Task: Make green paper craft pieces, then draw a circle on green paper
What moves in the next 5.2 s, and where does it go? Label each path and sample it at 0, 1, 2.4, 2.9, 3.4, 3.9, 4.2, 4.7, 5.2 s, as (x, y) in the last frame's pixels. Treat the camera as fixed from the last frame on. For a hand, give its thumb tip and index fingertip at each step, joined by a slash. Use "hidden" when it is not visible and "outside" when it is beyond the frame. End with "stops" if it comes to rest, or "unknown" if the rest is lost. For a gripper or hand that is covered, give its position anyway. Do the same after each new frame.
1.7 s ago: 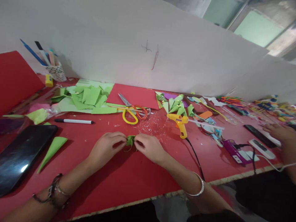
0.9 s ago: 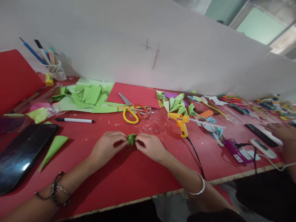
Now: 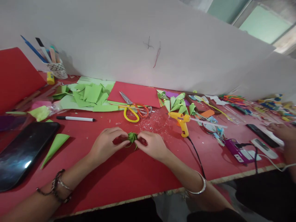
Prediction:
green curled paper flower: (132, 138) (131, 140) (133, 136) (132, 138) (135, 140) (135, 140) (135, 143) (135, 145) (136, 146)
left hand: (129, 141)/(128, 140) (128, 140)/(128, 138) (128, 139)/(129, 137) (123, 136)/(119, 139) (116, 133)/(112, 144) (117, 131)/(111, 146) (129, 147)/(128, 138) (131, 147)/(131, 143) (131, 147)/(132, 144)
right hand: (137, 142)/(139, 142) (136, 143)/(135, 145) (136, 143)/(137, 145) (139, 141)/(138, 144) (144, 139)/(140, 139) (143, 137)/(140, 137) (140, 140)/(139, 142) (137, 143)/(133, 140) (137, 143)/(134, 142)

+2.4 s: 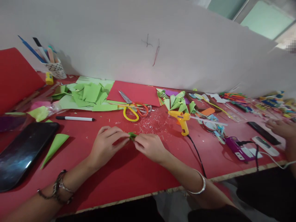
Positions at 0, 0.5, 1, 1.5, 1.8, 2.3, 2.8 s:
green curled paper flower: (132, 136) (132, 137) (135, 139) (135, 139) (135, 142) (134, 144) (136, 145)
left hand: (127, 138)/(129, 136) (123, 135)/(119, 138) (115, 133)/(111, 144) (116, 131)/(111, 145) (129, 146)/(127, 137) (131, 146)/(131, 142) (131, 147)/(131, 143)
right hand: (135, 142)/(137, 144) (138, 140)/(138, 143) (144, 138)/(139, 139) (143, 136)/(139, 136) (140, 139)/(139, 142) (137, 142)/(132, 139) (136, 142)/(133, 141)

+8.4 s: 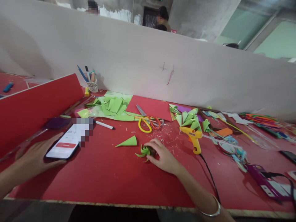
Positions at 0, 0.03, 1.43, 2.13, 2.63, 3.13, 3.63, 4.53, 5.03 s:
green curled paper flower: (147, 152) (147, 152) (150, 146) stops
green paper cone: (129, 142) (129, 142) (135, 144) (138, 147) stops
right hand: (149, 156)/(145, 147) (149, 156)/(145, 147) (150, 151)/(152, 145) (151, 146)/(148, 142) (148, 148)/(146, 145) stops

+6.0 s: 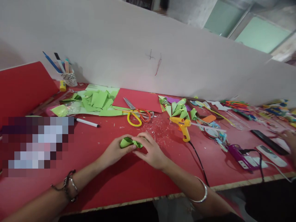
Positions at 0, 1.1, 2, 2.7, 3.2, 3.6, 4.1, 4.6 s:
green curled paper flower: (138, 144) (140, 145) (140, 145) (139, 146) (139, 146) (140, 147) (141, 146) (146, 138)
left hand: (137, 146)/(136, 142) (136, 143)/(137, 141) (136, 144)/(137, 141) (136, 143)/(137, 142) (136, 143)/(136, 143) (137, 144)/(137, 144) (137, 147)/(137, 144) (135, 143)/(131, 139)
right hand: (135, 152)/(131, 139) (137, 149)/(134, 144) (136, 150)/(134, 143) (135, 154)/(133, 143) (134, 156)/(133, 143) (135, 153)/(133, 144) (136, 153)/(133, 145) (143, 144)/(141, 133)

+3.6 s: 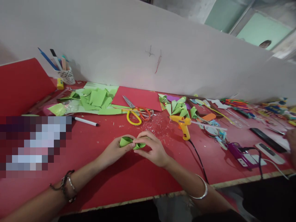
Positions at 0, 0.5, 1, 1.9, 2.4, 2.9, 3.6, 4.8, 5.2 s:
green curled paper flower: (140, 146) (141, 145) (146, 137) (138, 134) (138, 134) (138, 134) (139, 139) (138, 138) (136, 139)
green paper cone: (126, 142) (126, 143) (125, 137) hidden hidden hidden (110, 128) stops
left hand: (136, 143)/(136, 143) (137, 146)/(137, 143) (134, 142)/(130, 138) unknown
right hand: (135, 152)/(133, 143) (136, 152)/(133, 144) (143, 143)/(140, 131) (146, 140)/(142, 131) (145, 140)/(141, 133) (144, 138)/(144, 131) (144, 136)/(141, 135) (144, 139)/(142, 137) (142, 140)/(138, 137)

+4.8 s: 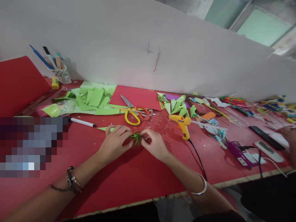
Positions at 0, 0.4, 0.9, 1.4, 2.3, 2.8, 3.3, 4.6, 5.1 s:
yellow hot glue gun: (182, 123) (182, 123) (182, 123) (182, 123) (182, 123) (182, 123) (182, 123) (191, 115) (160, 119)
right hand: (143, 140)/(141, 138) (140, 140)/(136, 138) (141, 139)/(139, 141) (145, 133)/(142, 136) (145, 135)/(146, 142) (145, 135)/(145, 143) (144, 136)/(145, 143) (188, 122)/(187, 121) (150, 130)/(158, 130)

